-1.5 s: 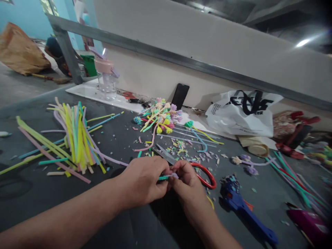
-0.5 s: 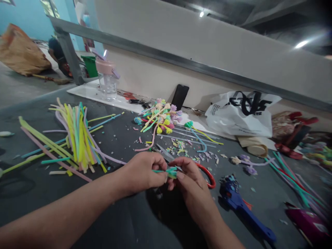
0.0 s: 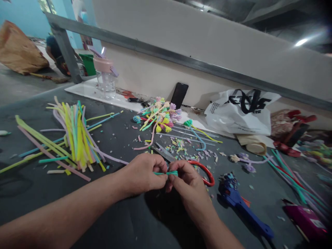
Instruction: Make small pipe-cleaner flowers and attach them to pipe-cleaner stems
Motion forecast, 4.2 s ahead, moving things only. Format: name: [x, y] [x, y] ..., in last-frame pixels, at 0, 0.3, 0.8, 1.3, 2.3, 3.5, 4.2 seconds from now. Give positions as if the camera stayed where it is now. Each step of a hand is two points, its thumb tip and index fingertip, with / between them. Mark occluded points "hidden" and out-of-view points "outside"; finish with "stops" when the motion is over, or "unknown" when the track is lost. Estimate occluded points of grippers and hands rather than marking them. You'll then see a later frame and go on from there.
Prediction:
teal pipe-cleaner flower: [172, 174] [171, 177] [168, 179] [168, 177] [167, 176] [167, 178] [167, 181]
left hand: [162, 178]/[163, 176] [162, 179]/[164, 179] [164, 185]/[170, 178] [165, 180]/[167, 178] [164, 179]/[166, 180] [163, 181]/[165, 179] [166, 185]/[166, 188]

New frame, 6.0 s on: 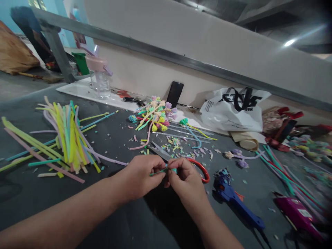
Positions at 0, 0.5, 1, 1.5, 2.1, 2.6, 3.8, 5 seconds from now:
teal pipe-cleaner flower: [169, 170] [170, 170] [170, 171] [171, 161] [175, 170] [174, 171] [174, 165] [175, 170]
left hand: [162, 174]/[163, 177] [159, 175]/[159, 180] [159, 177]/[158, 180] [167, 167]/[160, 180] [169, 174]/[174, 176] [168, 175]/[174, 183] [169, 169]/[160, 182] [164, 173]/[168, 180]
right hand: [165, 173]/[171, 171] [166, 172]/[168, 170] [167, 173]/[167, 170] [174, 173]/[175, 155] [177, 175]/[175, 164] [177, 177]/[175, 164] [185, 179]/[182, 180] [186, 181]/[182, 184]

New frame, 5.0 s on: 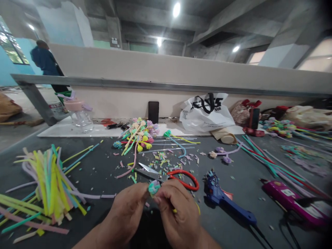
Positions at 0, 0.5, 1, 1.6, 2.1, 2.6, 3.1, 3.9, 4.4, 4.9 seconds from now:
teal pipe-cleaner flower: [154, 187] [146, 184] [150, 190] [149, 205] [149, 207] [151, 213] [152, 220] [152, 214] [151, 219] [148, 188]
left hand: [145, 194]/[151, 200] [147, 187]/[144, 202] [149, 193]/[143, 208] [150, 200]/[137, 221] [149, 202]/[134, 222] [150, 210]/[133, 226] [152, 216]/[137, 236] [150, 212]/[136, 228] [151, 216]/[135, 229] [142, 190]/[145, 196]
right hand: [162, 196]/[158, 201] [164, 199]/[155, 185] [162, 200]/[156, 203] [156, 200]/[155, 199] [157, 197]/[153, 203] [159, 206]/[155, 208] [162, 208]/[156, 216] [162, 206]/[155, 211] [159, 210]/[155, 214] [167, 187]/[164, 187]

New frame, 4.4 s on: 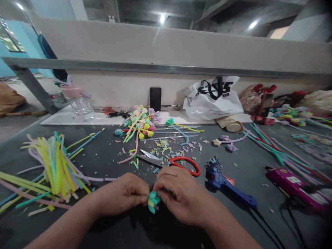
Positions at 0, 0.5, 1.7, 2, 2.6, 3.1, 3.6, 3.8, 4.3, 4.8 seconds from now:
teal pipe-cleaner flower: [153, 201] [150, 173] [153, 171] [154, 170] [154, 170] [154, 171] [153, 179] [151, 184] [151, 191] [149, 188]
left hand: [152, 198]/[137, 208] [143, 174]/[147, 180] [147, 178]/[151, 184] [148, 176]/[152, 182] [148, 176]/[145, 188] [148, 175]/[144, 188] [150, 180]/[141, 193] [150, 185]/[140, 196] [152, 193]/[143, 207] [151, 189]/[147, 202]
right hand: [161, 192]/[157, 196] [169, 171]/[166, 171] [162, 177]/[160, 180] [161, 175]/[160, 175] [158, 176]/[160, 179] [156, 177]/[159, 181] [162, 170]/[157, 170] [158, 179]/[151, 178] [160, 183]/[154, 186] [158, 185]/[150, 183]

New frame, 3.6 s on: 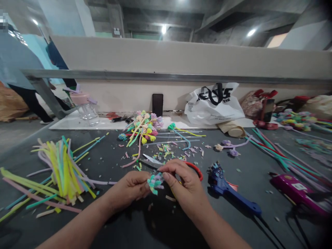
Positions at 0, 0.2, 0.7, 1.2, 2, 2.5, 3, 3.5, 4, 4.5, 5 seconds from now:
teal pipe-cleaner flower: [155, 183] [153, 188] [154, 195] [152, 192] [154, 193] [154, 196] [153, 194] [153, 197] [154, 194] [148, 171] [152, 174]
left hand: [153, 184]/[143, 197] [152, 188]/[143, 200] [154, 196]/[146, 211] [153, 193]/[149, 206] [154, 194]/[142, 206] [154, 196]/[144, 209] [153, 195]/[145, 208] [153, 197]/[144, 209] [154, 196]/[143, 209] [147, 172]/[147, 181] [151, 177]/[150, 186]
right hand: [164, 174]/[159, 174] [160, 183]/[154, 182] [162, 186]/[156, 190] [161, 189]/[152, 187] [162, 186]/[160, 192] [163, 188]/[160, 195] [163, 192]/[156, 194] [160, 191]/[157, 197] [162, 188]/[158, 196] [161, 176]/[157, 177] [155, 186]/[157, 199]

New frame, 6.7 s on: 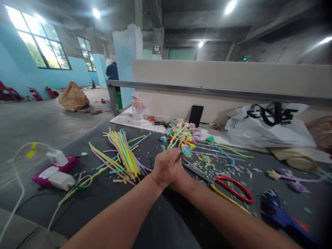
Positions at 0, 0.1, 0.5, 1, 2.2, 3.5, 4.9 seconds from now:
teal pipe-cleaner flower: [184, 150] [181, 147] [167, 138] [160, 137] [172, 141] [215, 173] [213, 176]
long lavender pipe cleaner: [148, 169] [148, 169] hidden hidden [253, 175] [213, 181] [211, 184]
left hand: [178, 158]/[182, 160] [175, 155]/[179, 156] [167, 143]/[168, 149] [164, 140]/[162, 144] [174, 145]/[172, 149] [213, 176]/[209, 186] [210, 181]/[209, 187]

